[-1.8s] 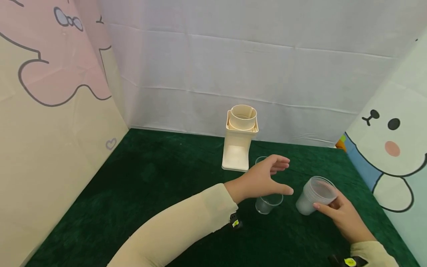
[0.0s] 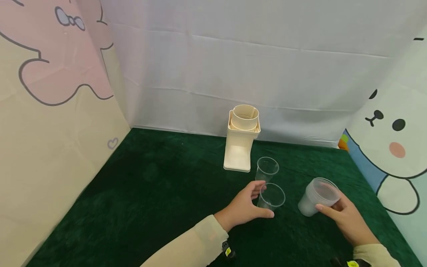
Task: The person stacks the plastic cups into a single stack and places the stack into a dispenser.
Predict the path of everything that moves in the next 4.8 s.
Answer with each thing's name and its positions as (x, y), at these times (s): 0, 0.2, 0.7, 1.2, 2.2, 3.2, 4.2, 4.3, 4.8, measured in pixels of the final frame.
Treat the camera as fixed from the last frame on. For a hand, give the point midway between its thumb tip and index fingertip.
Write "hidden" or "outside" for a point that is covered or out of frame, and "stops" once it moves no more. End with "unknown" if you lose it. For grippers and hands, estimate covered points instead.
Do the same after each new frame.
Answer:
clear plastic cup: (270, 199) (271, 199) (271, 199) (271, 200) (285, 188) (324, 179) (338, 180) (338, 180) (333, 182)
left hand: (267, 195) (269, 197) (271, 197) (272, 198) (286, 186) (326, 177) (341, 177) (340, 177) (335, 179)

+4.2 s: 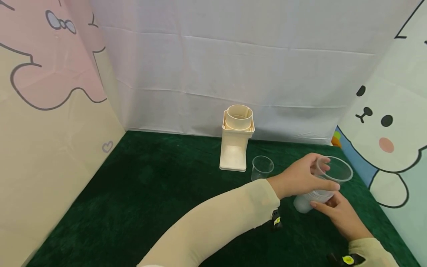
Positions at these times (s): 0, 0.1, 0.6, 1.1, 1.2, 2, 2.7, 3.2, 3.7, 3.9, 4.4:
clear plastic cup: (330, 175) (330, 175) (325, 178) (321, 181) (320, 183) (317, 188) hidden hidden hidden hidden hidden
left hand: (332, 172) (331, 173) (327, 174) (324, 177) (323, 179) (313, 180) (298, 173) (277, 163) (257, 159) (254, 159) (255, 163)

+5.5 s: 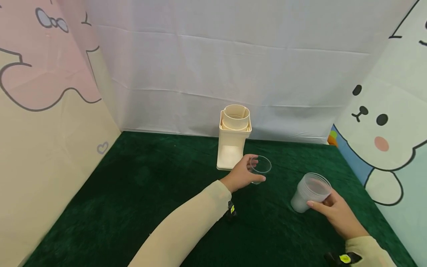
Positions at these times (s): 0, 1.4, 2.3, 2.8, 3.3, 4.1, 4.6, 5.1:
clear plastic cup: (259, 169) (263, 172) (285, 184) (308, 183) (320, 179) (322, 176) stops
left hand: (260, 166) (263, 169) (285, 182) (308, 178) (321, 175) (323, 171) (328, 170) (325, 173)

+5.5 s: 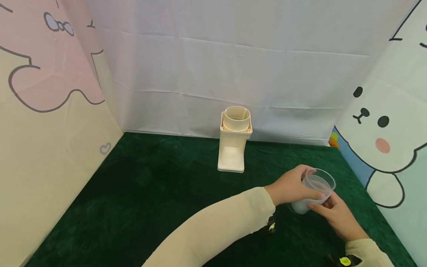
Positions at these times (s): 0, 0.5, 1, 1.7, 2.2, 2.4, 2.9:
stack of translucent plastic cups: (310, 198) (313, 193) (312, 193) (313, 193) (304, 190) (293, 184) (266, 169)
left hand: (319, 182) (313, 187) (304, 191) (306, 191) (297, 186) (287, 181) (261, 165)
right hand: (309, 190) (310, 190) (317, 190) (320, 192) (311, 186) (300, 181) (272, 164)

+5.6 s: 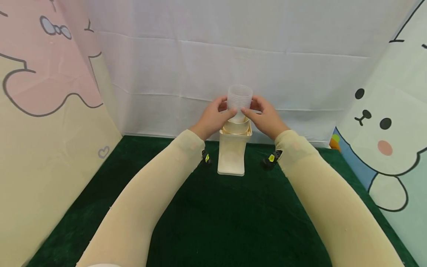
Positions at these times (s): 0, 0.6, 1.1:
stack of translucent plastic cups: (239, 104) (237, 110) (237, 116)

